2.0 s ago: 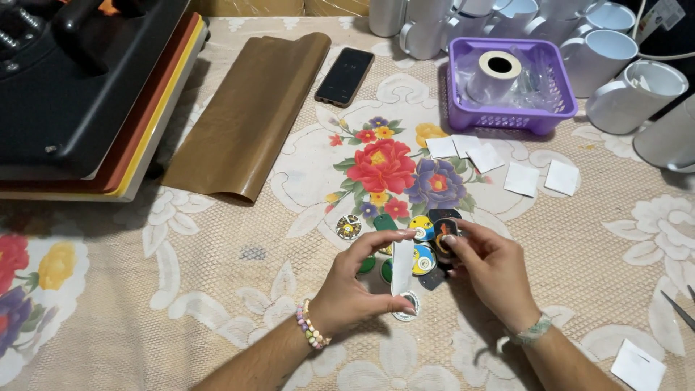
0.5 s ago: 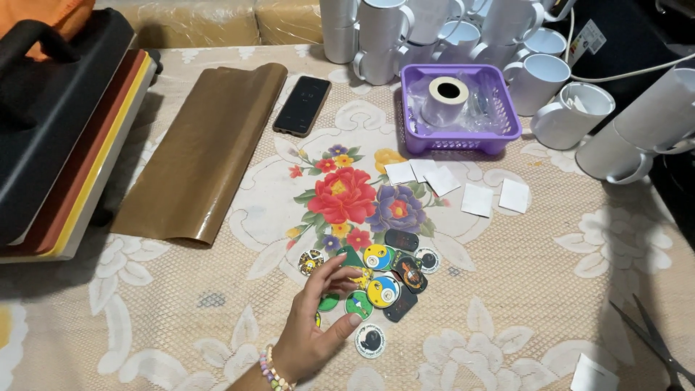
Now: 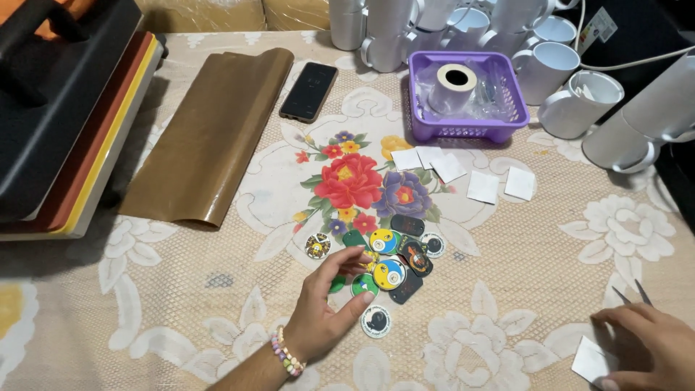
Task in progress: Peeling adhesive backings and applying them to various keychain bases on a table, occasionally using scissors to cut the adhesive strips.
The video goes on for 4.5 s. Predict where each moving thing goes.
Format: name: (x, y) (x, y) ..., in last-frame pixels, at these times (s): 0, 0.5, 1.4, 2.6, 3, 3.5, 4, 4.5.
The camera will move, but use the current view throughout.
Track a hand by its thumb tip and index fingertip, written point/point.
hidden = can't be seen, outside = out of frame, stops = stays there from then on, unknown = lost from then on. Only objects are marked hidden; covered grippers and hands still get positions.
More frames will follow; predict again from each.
white folded paper sleeve: (595, 363) (588, 342) (351, 298) (360, 295) (363, 301) (366, 294) (367, 285) (366, 284)
left hand: (371, 293)/(364, 247) (371, 299)/(367, 257) (371, 309)/(366, 261) (375, 310)/(371, 262) (374, 309)/(374, 273) (374, 306)/(373, 271) (373, 303)/(367, 258) (369, 300)/(364, 258)
right hand: (601, 385)/(595, 314) (599, 329)/(589, 317) (388, 292)/(382, 289) (408, 274)/(396, 278) (392, 280)/(395, 280) (394, 275)/(394, 286) (402, 267)/(392, 272) (391, 276)/(378, 275)

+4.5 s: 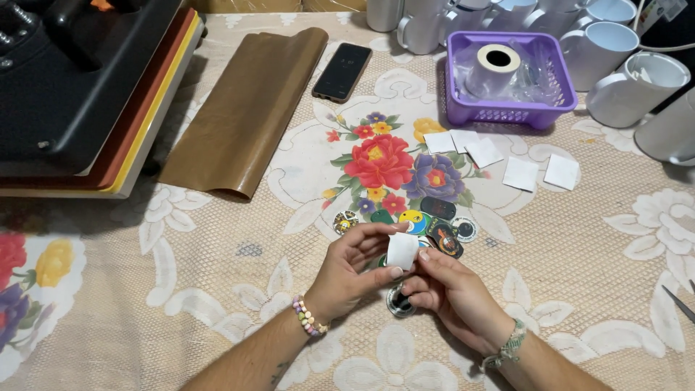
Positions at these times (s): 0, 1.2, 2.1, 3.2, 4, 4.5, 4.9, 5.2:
white folded paper sleeve: (402, 251) (403, 247) (436, 224) (414, 246) outside hidden hidden hidden
gray-green patterned oblong tag: hidden (424, 255) (438, 232) stops
left hand: (401, 273)/(396, 232) (398, 266)/(404, 230) (427, 236)/(452, 217) (409, 258)/(409, 236) (381, 240)/(384, 218) (381, 242)/(384, 218) (381, 248)/(384, 223) (383, 251)/(386, 226)
right hand: (420, 256)/(407, 255) (427, 255)/(422, 251) (444, 228)/(427, 218) (444, 252)/(444, 239) outside outside (563, 185)/(571, 155) (564, 181)/(574, 168)

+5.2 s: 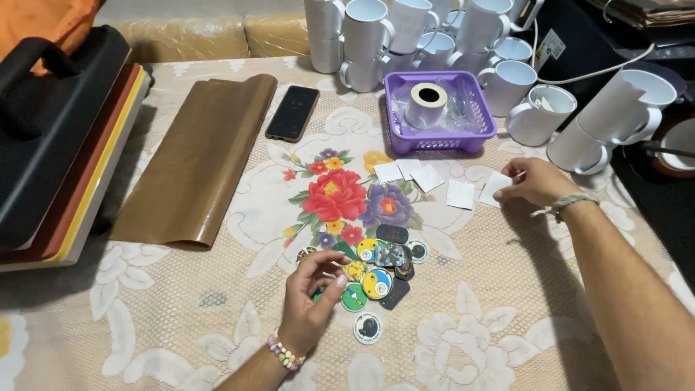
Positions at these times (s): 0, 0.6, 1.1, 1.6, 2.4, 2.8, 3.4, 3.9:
white folded paper sleeve: (496, 189) (382, 281) (383, 280) (376, 282) (373, 302) (371, 307) (362, 285) (347, 273)
left hand: (344, 281)/(344, 257) (372, 303)/(369, 287) (369, 299)/(369, 291) (358, 285)/(355, 257) (374, 319)/(372, 307) (371, 341)/(367, 292) (368, 316)/(355, 260) (356, 301)/(342, 247)
right hand: (496, 196)/(503, 184) (402, 275)/(395, 264) (398, 287)/(397, 263) (387, 299)/(384, 268) (385, 289)/(381, 264) (381, 291)/(372, 263) (383, 280)/(370, 287) (389, 273)/(390, 283)

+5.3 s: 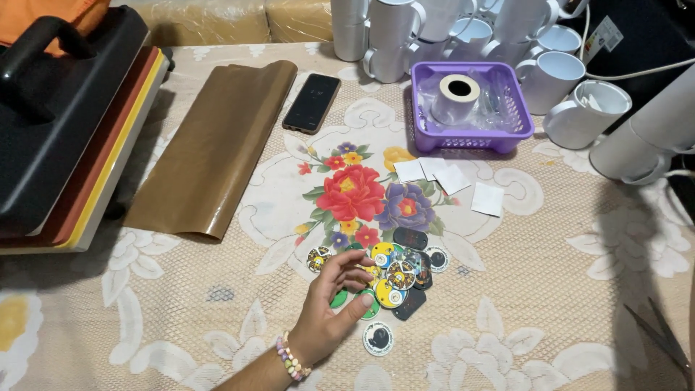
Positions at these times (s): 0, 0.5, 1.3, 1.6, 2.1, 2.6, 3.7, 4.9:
white folded paper sleeve: (488, 199) (485, 200) (397, 270) (384, 285) (378, 309) (373, 314) (380, 302) (376, 299)
left hand: (371, 296)/(365, 253) (373, 304)/(369, 262) (389, 326)/(368, 255) (382, 316)/(368, 262) (375, 326)/(371, 256) (368, 343)/(378, 279) (391, 326)/(380, 286) (391, 326)/(375, 288)
right hand: (626, 93)/(619, 108) (480, 213)/(492, 190) (421, 283)/(407, 262) (411, 301)/(401, 280) (411, 328)/(407, 315) (414, 336)/(408, 320) (398, 304)/(400, 300) (396, 299)/(396, 294)

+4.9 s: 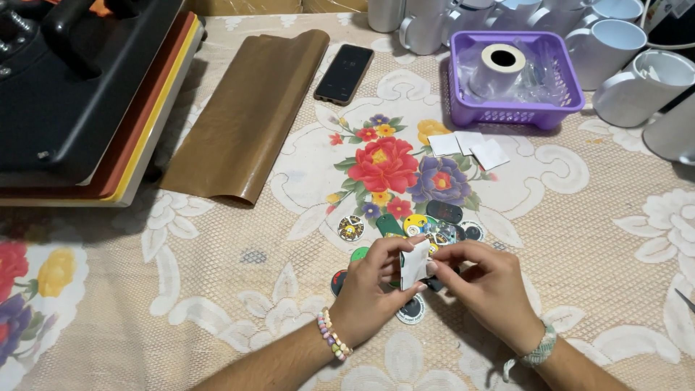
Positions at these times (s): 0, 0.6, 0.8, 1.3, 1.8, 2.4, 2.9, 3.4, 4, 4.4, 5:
white folded paper sleeve: (414, 264) (409, 262) (410, 262) (411, 257) (411, 258) (407, 238) hidden hidden hidden hidden hidden
white folded paper sleeve: (491, 154) (491, 154) (491, 154) (491, 154) (491, 154) (491, 154) (491, 154) (491, 154) (497, 149) (455, 212) (426, 252)
left hand: (427, 291)/(413, 253) (412, 271)/(406, 245) (412, 271)/(405, 245) (413, 271)/(404, 236) (419, 284)/(406, 234) (420, 271)/(407, 211) (404, 248)/(386, 204) (404, 242)/(391, 208) (400, 244)/(393, 211) (415, 253)/(408, 222) (404, 260)/(410, 250)
right hand: (432, 266)/(432, 262) (430, 261)/(433, 271) (431, 261)/(434, 269) (438, 257)/(433, 262) (432, 268)/(418, 267) (455, 249)/(430, 239) unknown

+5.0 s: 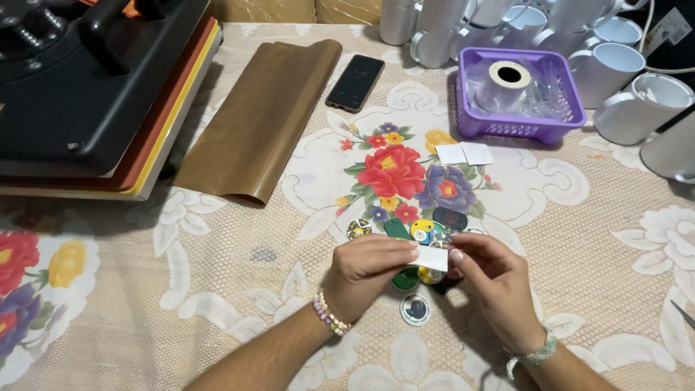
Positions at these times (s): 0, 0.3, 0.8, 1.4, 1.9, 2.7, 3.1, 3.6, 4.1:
white folded paper sleeve: (430, 257) (429, 256) (426, 255) (417, 267) (417, 268) (414, 271) (417, 269) (418, 276) (411, 262)
left hand: (409, 265)/(416, 255) (407, 271)/(413, 264) (412, 255)/(410, 222) (418, 262)/(419, 236) (418, 264)/(417, 235) (419, 269)/(419, 237) (418, 263)/(414, 230) (419, 270)/(421, 239) (412, 257)/(410, 240)
right hand: (456, 255)/(448, 242) (452, 258)/(444, 236) (444, 269)/(453, 250) (448, 273)/(433, 270) (446, 278)/(436, 271) (438, 273)/(435, 271) (439, 274)/(436, 266) (450, 290)/(439, 287) (430, 271)/(426, 271)

